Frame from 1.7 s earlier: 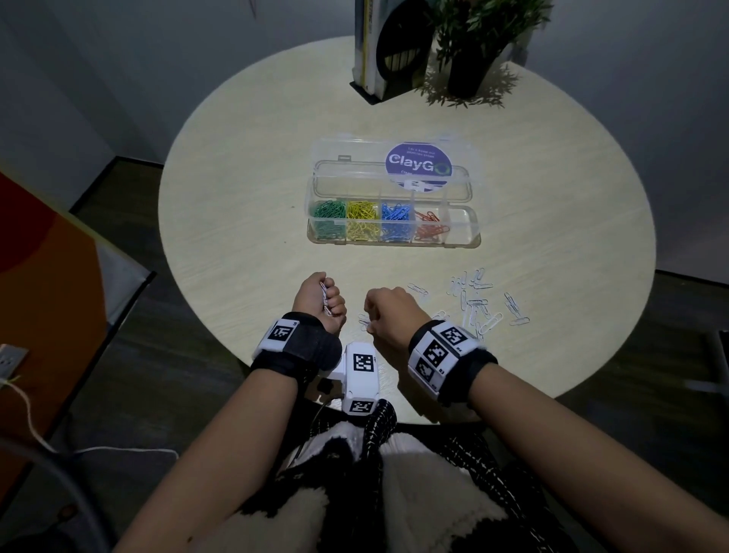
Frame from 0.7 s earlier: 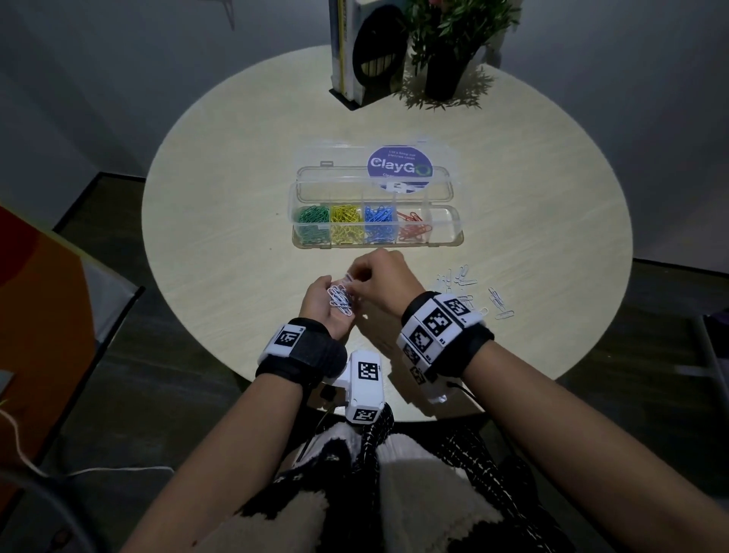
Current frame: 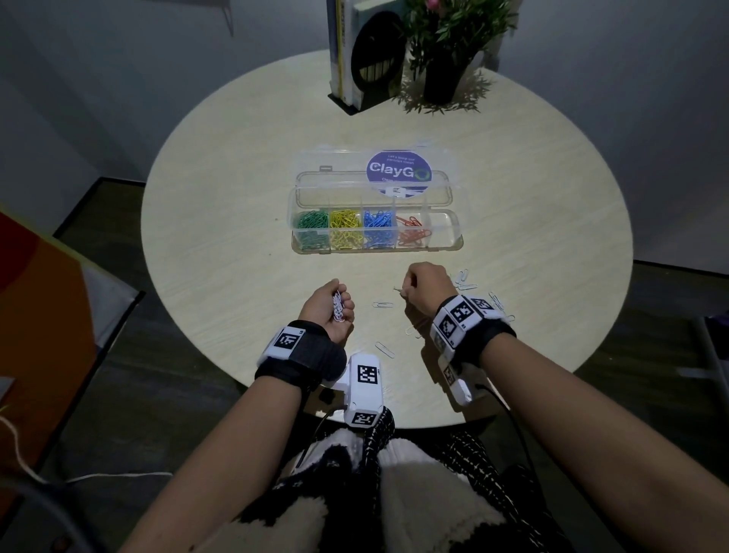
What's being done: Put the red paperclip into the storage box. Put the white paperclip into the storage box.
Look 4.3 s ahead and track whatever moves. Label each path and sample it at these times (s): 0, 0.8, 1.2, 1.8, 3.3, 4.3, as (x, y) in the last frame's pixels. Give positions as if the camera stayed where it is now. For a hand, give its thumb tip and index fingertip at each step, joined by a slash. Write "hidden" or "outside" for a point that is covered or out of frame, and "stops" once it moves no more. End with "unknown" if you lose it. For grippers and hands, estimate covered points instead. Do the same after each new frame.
bunch of white paperclips: (338, 306) (337, 306) (335, 305) (347, 303) (366, 299) hidden
left hand: (339, 282)/(341, 290) (336, 285)/(341, 290) (328, 283)/(347, 287) (342, 283)/(351, 290) (363, 278)/(381, 279) (440, 154)/(448, 183)
right hand: (411, 283)/(409, 290) (390, 300)/(388, 295) (384, 303)/(379, 295) (383, 276)/(379, 281) (419, 290)/(419, 285) (472, 215)/(468, 200)

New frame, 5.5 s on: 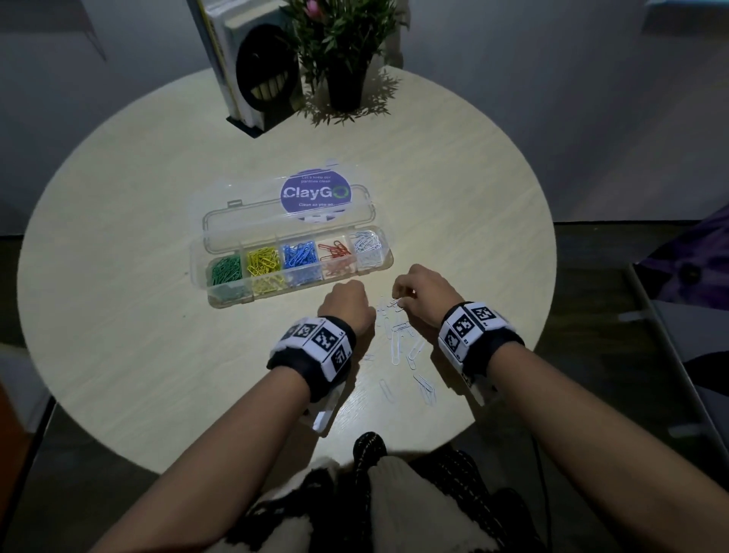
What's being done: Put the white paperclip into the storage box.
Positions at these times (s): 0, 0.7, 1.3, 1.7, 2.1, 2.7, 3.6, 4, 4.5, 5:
bunch of white paperclips: hidden hidden (348, 302) (340, 305) (325, 322) (320, 331) (310, 335) (327, 342) (315, 347) (323, 344)
left hand: (368, 304)/(365, 306) (368, 310)/(367, 310) (348, 304)/(352, 307) (339, 308)/(343, 295) (322, 296)/(341, 297) (325, 307)/(326, 312) (304, 314)/(326, 313) (330, 321)/(335, 325) (320, 327)/(315, 339) (323, 322)/(339, 325)
right hand: (399, 299)/(397, 296) (409, 306)/(405, 302) (406, 310)/(403, 314) (398, 313)/(397, 318) (354, 298)/(355, 299) (382, 298)/(387, 306) (361, 350)/(357, 346) (346, 311)/(346, 311) (386, 321)/(386, 326) (374, 307)/(370, 311)

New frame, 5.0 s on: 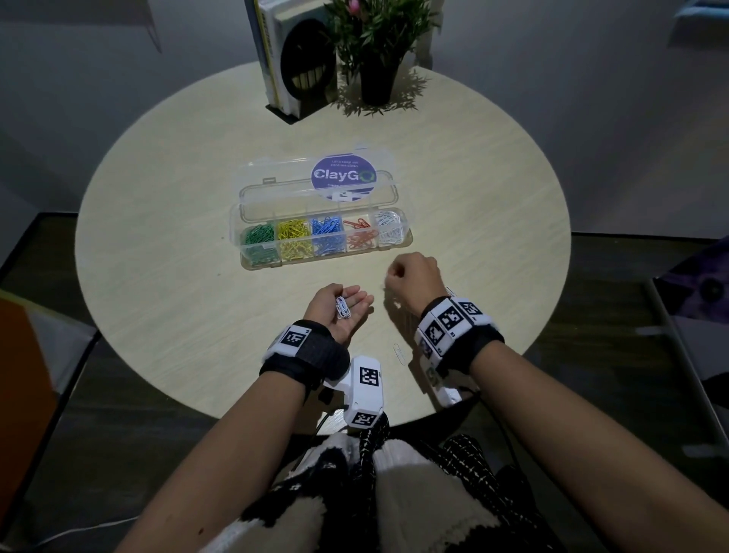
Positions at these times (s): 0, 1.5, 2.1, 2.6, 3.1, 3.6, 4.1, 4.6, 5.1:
left hand: (344, 288)/(359, 290) (354, 289)/(344, 301) (351, 286)/(361, 292) (346, 288)/(346, 296) (335, 289)/(331, 299) (334, 288)/(348, 294) (347, 292)/(345, 301) (348, 298)/(344, 307) (344, 290)/(358, 297)
right hand: (393, 274)/(389, 280) (455, 291)/(458, 297) (432, 279)/(434, 279) (387, 261)/(388, 267) (398, 301)/(398, 297) (393, 305)/(392, 302) (403, 286)/(400, 281) (435, 300)/(433, 301) (423, 304)/(423, 302)

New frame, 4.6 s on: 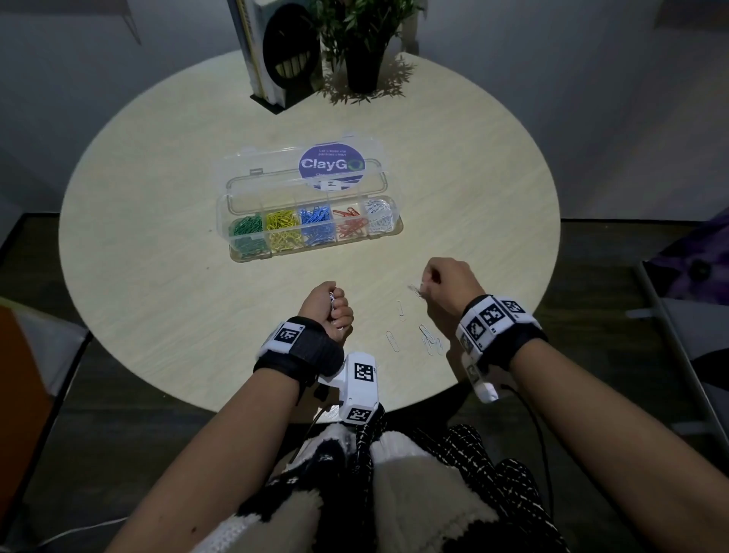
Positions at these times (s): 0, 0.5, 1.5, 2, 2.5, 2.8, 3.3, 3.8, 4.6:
bunch of white paperclips: (333, 302) (337, 304) (327, 309) (331, 311) (335, 312) (340, 314) (359, 315) (352, 311) (344, 311)
left hand: (339, 287)/(334, 296) (335, 280)/(349, 285) (335, 290)/(331, 302) (336, 293)/(334, 302) (337, 291)/(351, 294) (342, 291)/(350, 300) (365, 291)/(371, 299) (358, 280)/(360, 295) (346, 285)/(364, 289)
right hand: (426, 287)/(424, 288) (414, 291)/(414, 289) (400, 307)/(405, 309) (397, 333)/(396, 328) (353, 299)/(347, 300) (380, 288)/(377, 292) (443, 333)/(442, 340) (415, 348)/(417, 337) (363, 301)/(358, 304)

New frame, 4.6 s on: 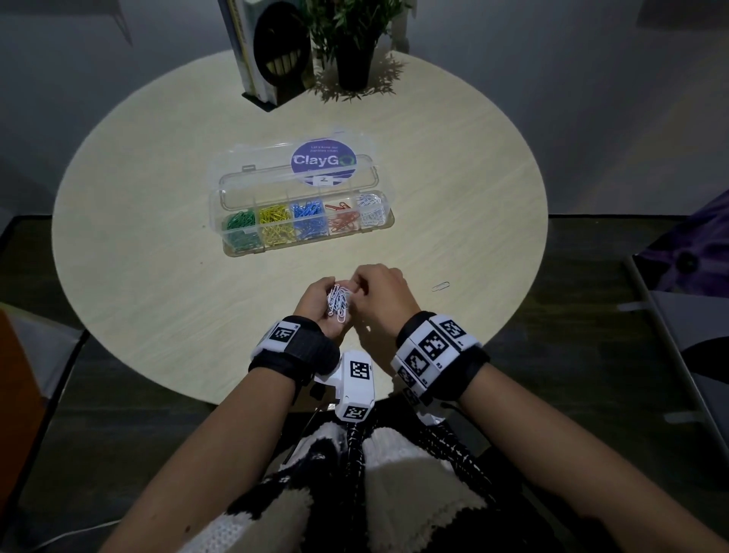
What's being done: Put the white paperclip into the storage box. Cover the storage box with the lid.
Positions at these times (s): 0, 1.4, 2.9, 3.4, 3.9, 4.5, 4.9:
clear plastic box lid: (297, 173) (297, 173) (297, 173) (297, 173) (299, 178) (296, 154) (306, 197)
bunch of white paperclips: (337, 302) (352, 287) hidden (376, 205) stops
white paperclip: (441, 285) (411, 289) hidden hidden hidden hidden hidden
left hand: (338, 277)/(357, 280) (353, 266)/(366, 269) (370, 134)/(374, 156) (359, 142)/(371, 156) (223, 169)/(208, 180) (196, 147)/(209, 157) (223, 206)/(227, 191)
right hand: (354, 290)/(350, 294) (427, 287)/(418, 286) (393, 190)/(392, 183) (403, 184)/(395, 180) (351, 178)/(346, 165) (387, 138)/(393, 141) (376, 167)/(370, 164)

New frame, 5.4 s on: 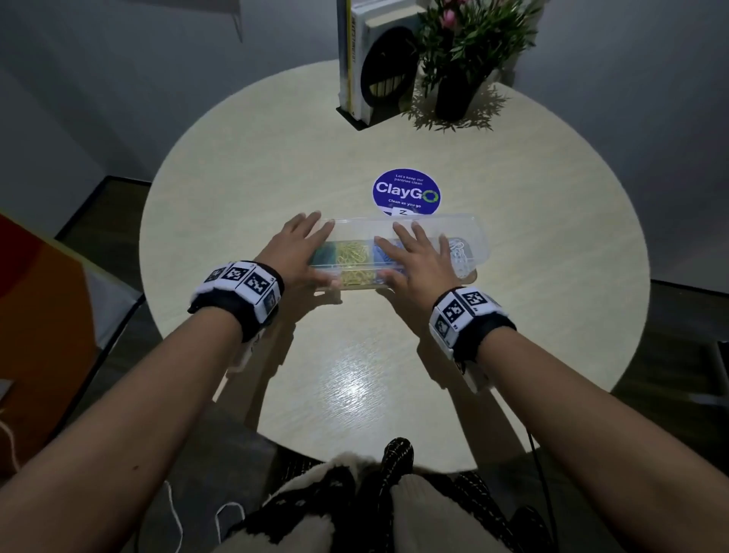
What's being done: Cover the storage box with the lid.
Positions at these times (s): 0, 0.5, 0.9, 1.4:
left hand: (337, 277)/(330, 216) (334, 272)/(332, 217) (390, 263)/(398, 225) (394, 266)/(398, 231)
right hand: (381, 267)/(377, 233) (396, 264)/(388, 240) (447, 267)/(435, 243) (448, 279)/(444, 269)

